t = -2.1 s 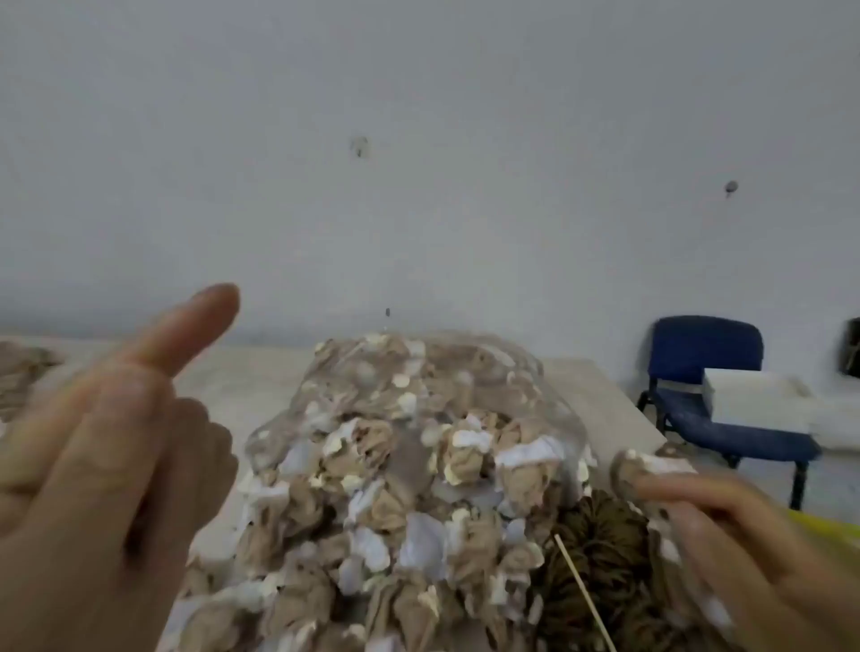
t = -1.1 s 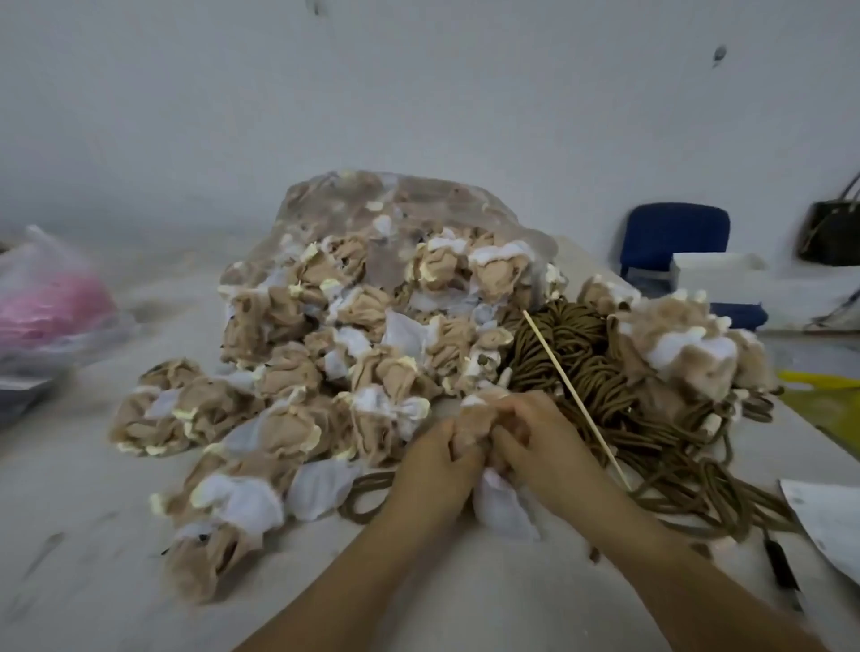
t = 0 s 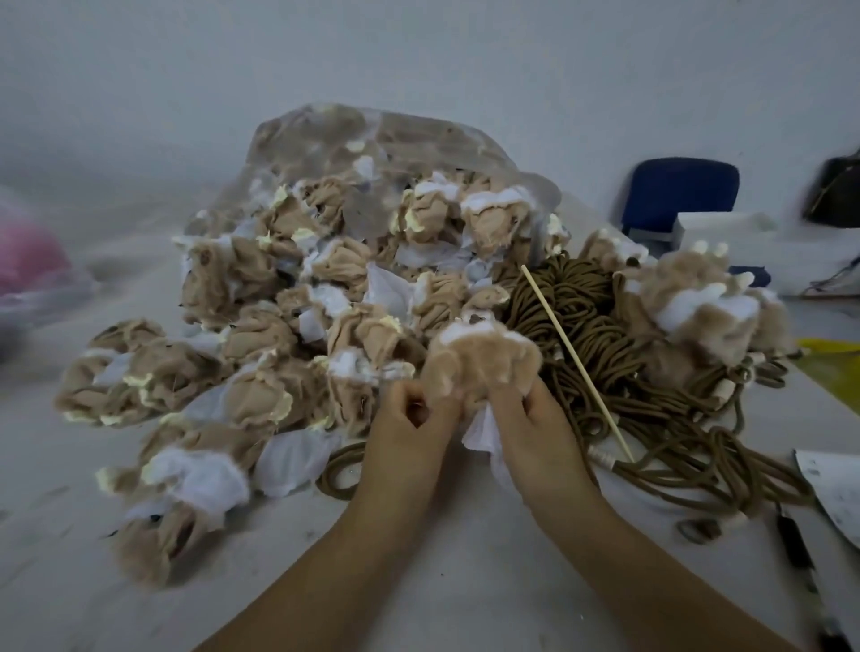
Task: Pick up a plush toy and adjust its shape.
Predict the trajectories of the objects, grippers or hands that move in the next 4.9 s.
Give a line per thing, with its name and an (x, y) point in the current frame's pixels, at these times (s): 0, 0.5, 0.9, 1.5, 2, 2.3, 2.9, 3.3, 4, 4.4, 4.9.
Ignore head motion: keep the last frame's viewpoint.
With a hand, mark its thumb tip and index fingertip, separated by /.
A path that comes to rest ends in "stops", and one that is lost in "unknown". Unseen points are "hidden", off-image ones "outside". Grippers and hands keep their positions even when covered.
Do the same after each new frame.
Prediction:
tan and white plush toy: (481, 368) (484, 391) (471, 390) (450, 386) (463, 387) (461, 380) (468, 384) (470, 386) (473, 392) stops
left hand: (457, 391)/(450, 395) (483, 425)/(475, 432) (442, 399)/(432, 398) (422, 391)/(413, 403) (454, 391)/(455, 415) (447, 385)/(450, 407) (466, 401)/(463, 414) (466, 396)/(459, 401) (468, 400)/(469, 411) (474, 414)/(468, 433) (461, 393)/(452, 423)
right hand: (488, 372)/(471, 377) (489, 380)/(499, 425) (467, 406)/(481, 419) (466, 408)/(475, 430) (504, 364)/(477, 366) (499, 379)/(494, 357) (471, 392)/(476, 385) (471, 393)/(474, 392) (467, 406)/(486, 408) (476, 400)/(499, 408) (477, 400)/(469, 394)

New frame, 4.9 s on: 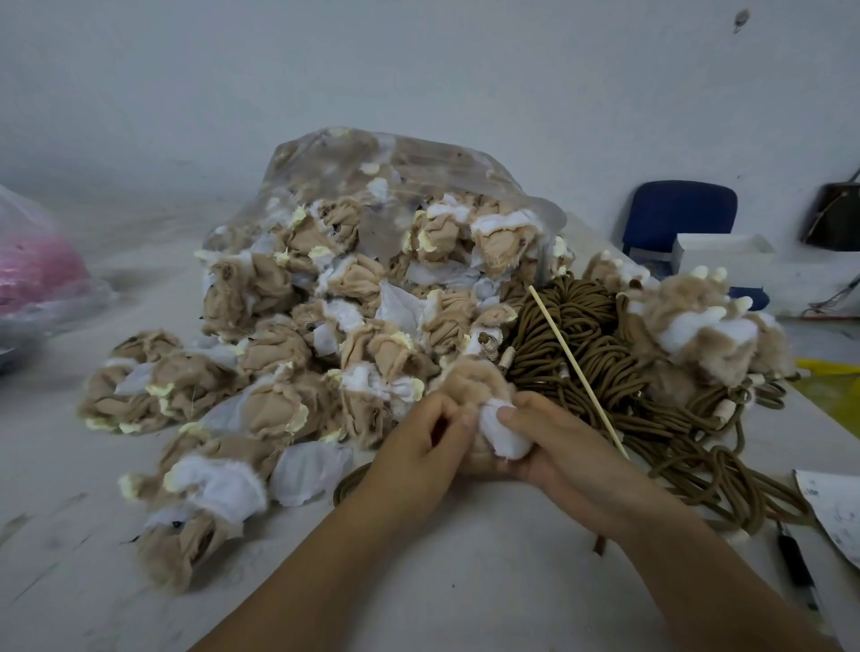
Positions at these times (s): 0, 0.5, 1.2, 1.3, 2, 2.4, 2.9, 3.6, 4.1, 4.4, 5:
tan and white plush toy: (481, 413) (480, 410) (482, 420) (482, 422) (479, 421) (490, 423) (480, 429) (491, 429) (485, 415) stops
left hand: (473, 408)/(463, 437) (480, 423)/(467, 442) (474, 420)/(466, 443) (476, 424)/(463, 446) (485, 422)/(476, 446) (496, 438)/(489, 453) (475, 408)/(464, 433) (489, 416)/(469, 436) (480, 423)/(463, 434) (461, 422)/(447, 427) (474, 401)/(466, 424)
right hand: (488, 415)/(480, 409) (483, 420)/(483, 377) (482, 422)/(471, 422) (480, 419)/(472, 415) (484, 402)/(465, 418) (484, 406)/(478, 411) (485, 413)/(474, 411) (485, 421)/(493, 419) (488, 412)/(496, 420) (478, 408)/(502, 424) (476, 424)/(484, 415)

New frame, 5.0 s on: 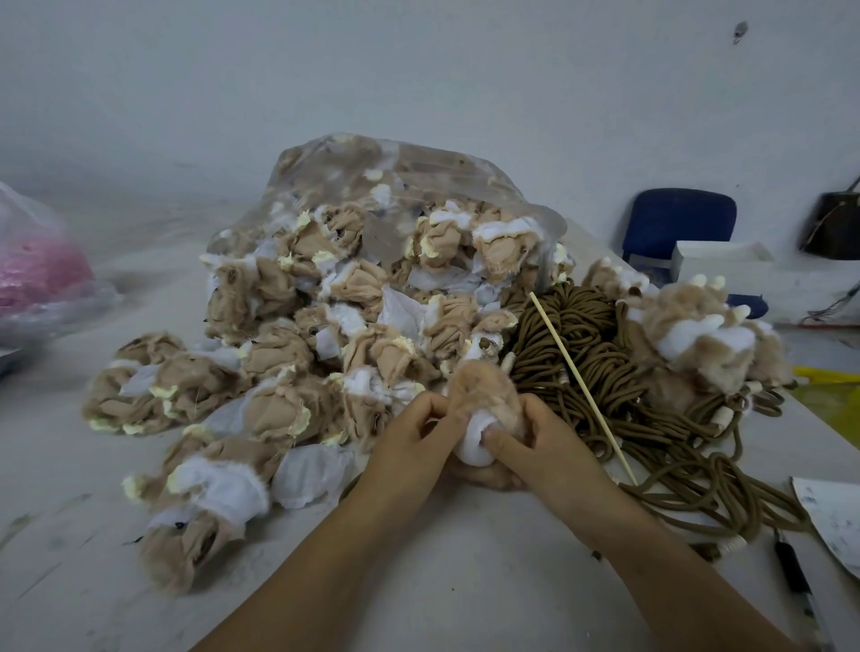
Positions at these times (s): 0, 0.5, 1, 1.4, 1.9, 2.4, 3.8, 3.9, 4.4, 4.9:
tan and white plush toy: (484, 422) (489, 432) (486, 428) (483, 434) (459, 411) (475, 423) (481, 429) (485, 434) (486, 424) (477, 431)
left hand: (475, 406)/(467, 428) (492, 429)/(474, 436) (478, 417)/(472, 426) (482, 428)/(475, 434) (446, 407)/(445, 414) (467, 407)/(445, 394) (478, 466)/(468, 459) (493, 442)/(479, 441) (474, 432)/(477, 449) (476, 419)/(462, 416)
right hand: (477, 428)/(485, 419) (494, 408)/(492, 433) (486, 401)/(495, 430) (478, 414)/(504, 441) (461, 433)/(471, 430) (483, 419)/(462, 433) (489, 433)/(477, 437) (494, 427)/(479, 445) (482, 445)/(495, 468) (487, 437)/(468, 452)

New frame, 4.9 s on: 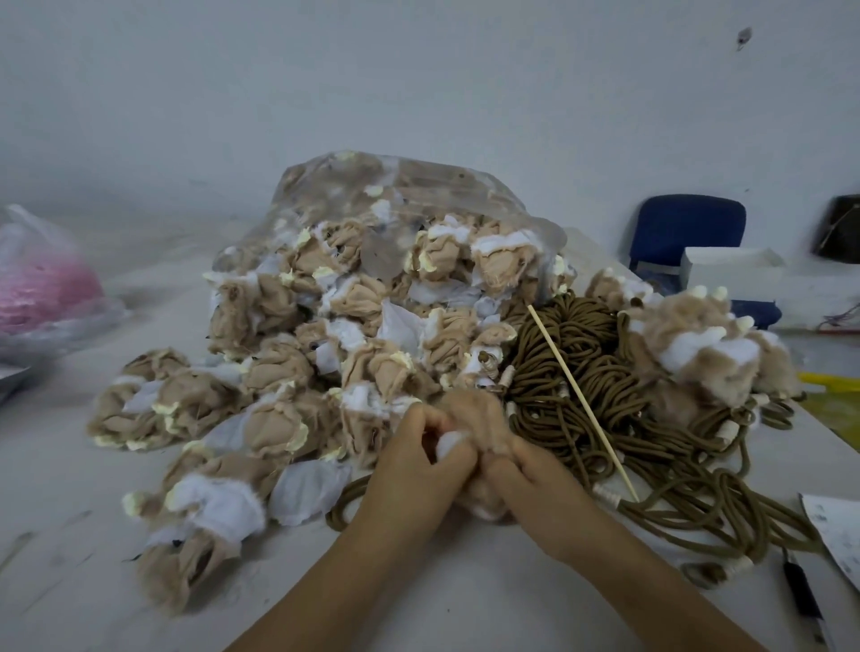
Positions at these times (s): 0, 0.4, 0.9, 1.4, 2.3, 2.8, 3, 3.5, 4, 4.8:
tan and white plush toy: (473, 448) (505, 449) (505, 478) (469, 455) (487, 464) (496, 462) (502, 457) (491, 459) (490, 463) (486, 470)
left hand: (472, 435)/(459, 432) (497, 445)/(513, 420) (499, 474)/(504, 448) (467, 442)/(453, 425) (447, 418)/(451, 434) (456, 408)/(447, 411) (488, 439)/(478, 445) (467, 428)/(461, 434) (469, 437)/(466, 446) (468, 434)/(464, 441)
right hand: (483, 454)/(464, 469) (518, 435)/(489, 443) (508, 462)/(497, 484) (480, 459)/(496, 484) (481, 427)/(465, 413) (497, 423)/(479, 412) (495, 424)/(493, 405) (483, 435)/(495, 430) (481, 439)/(489, 429) (485, 436)/(474, 422)

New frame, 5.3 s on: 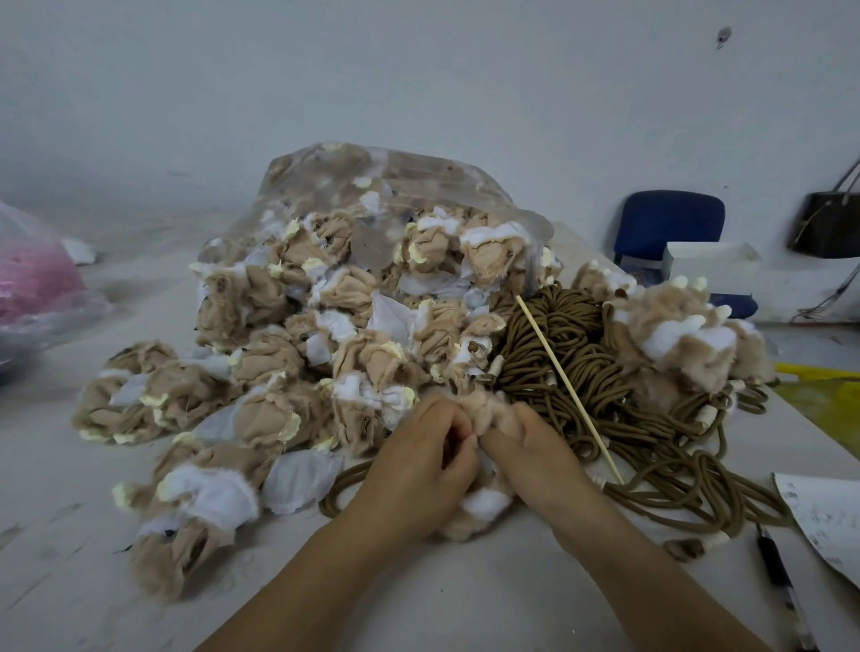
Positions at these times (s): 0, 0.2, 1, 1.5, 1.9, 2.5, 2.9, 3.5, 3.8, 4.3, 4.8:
tan and white plush toy: (480, 460) (460, 443) (484, 447) (471, 455) (477, 456) (471, 441) (479, 444) (487, 439) (454, 452) (481, 459) (426, 401)
thin wooden stick: (570, 390) (570, 390) (570, 390) (570, 390) (570, 390) (570, 390) (570, 390) (570, 390) (570, 390) (570, 390) (566, 372)
left hand: (472, 434)/(467, 444) (439, 404)/(438, 415) (472, 411)/(454, 413) (465, 419)/(451, 402) (467, 434)/(461, 406) (462, 424)/(464, 421) (473, 434)/(468, 423) (472, 419)/(475, 422) (445, 416)/(453, 424) (458, 400)/(525, 444) (381, 364)/(453, 376)
right hand: (478, 427)/(483, 426) (454, 443)/(463, 404) (474, 417)/(485, 403) (477, 410)/(483, 434) (486, 402)/(477, 425) (480, 425)/(481, 413) (498, 405)/(499, 413) (512, 391)/(508, 396) (461, 426)/(461, 429) (487, 395)/(479, 398) (540, 398)/(558, 376)

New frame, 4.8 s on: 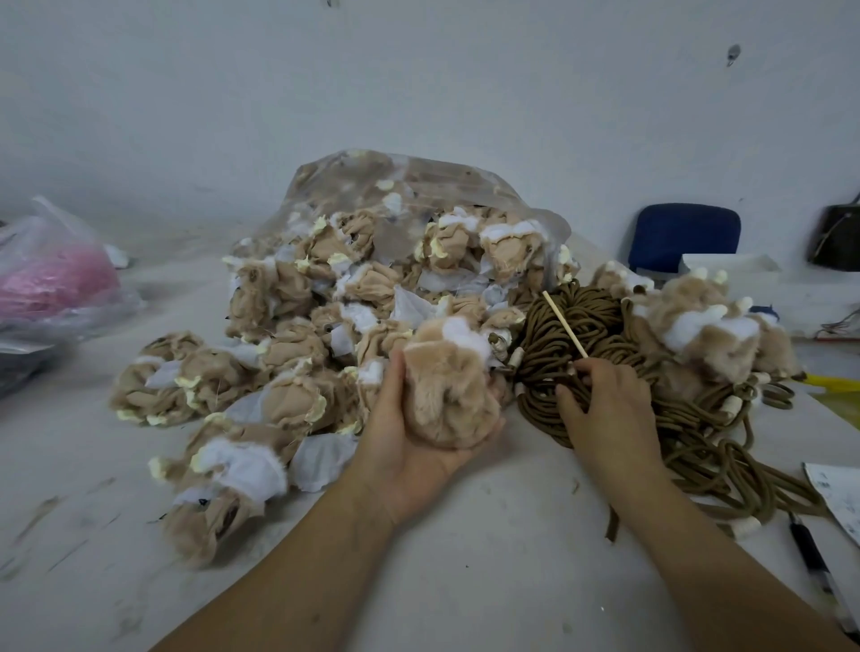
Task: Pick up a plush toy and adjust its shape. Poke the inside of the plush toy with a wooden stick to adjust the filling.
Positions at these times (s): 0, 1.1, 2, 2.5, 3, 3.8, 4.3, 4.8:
tan and white plush toy: (449, 383) (419, 357) (429, 363) (457, 373) (447, 379) (459, 385) (468, 393) (447, 358)
thin wooden stick: (587, 359) (488, 400) (483, 402) (500, 380) (486, 394) (476, 398) (485, 391) (494, 385)
left hand: (406, 346)/(476, 359) (447, 352)/(455, 352) (413, 356)/(450, 349) (424, 347)/(418, 351) (406, 341)/(436, 357) (432, 350)/(445, 336) (452, 360)/(469, 385) (422, 344)/(431, 320)
right hand: (561, 386)/(578, 365) (496, 409)/(504, 429) (489, 408)/(514, 436) (514, 389)/(526, 418) (501, 405)/(519, 434) (488, 406)/(504, 436) (483, 403)/(503, 436) (511, 392)/(526, 426)

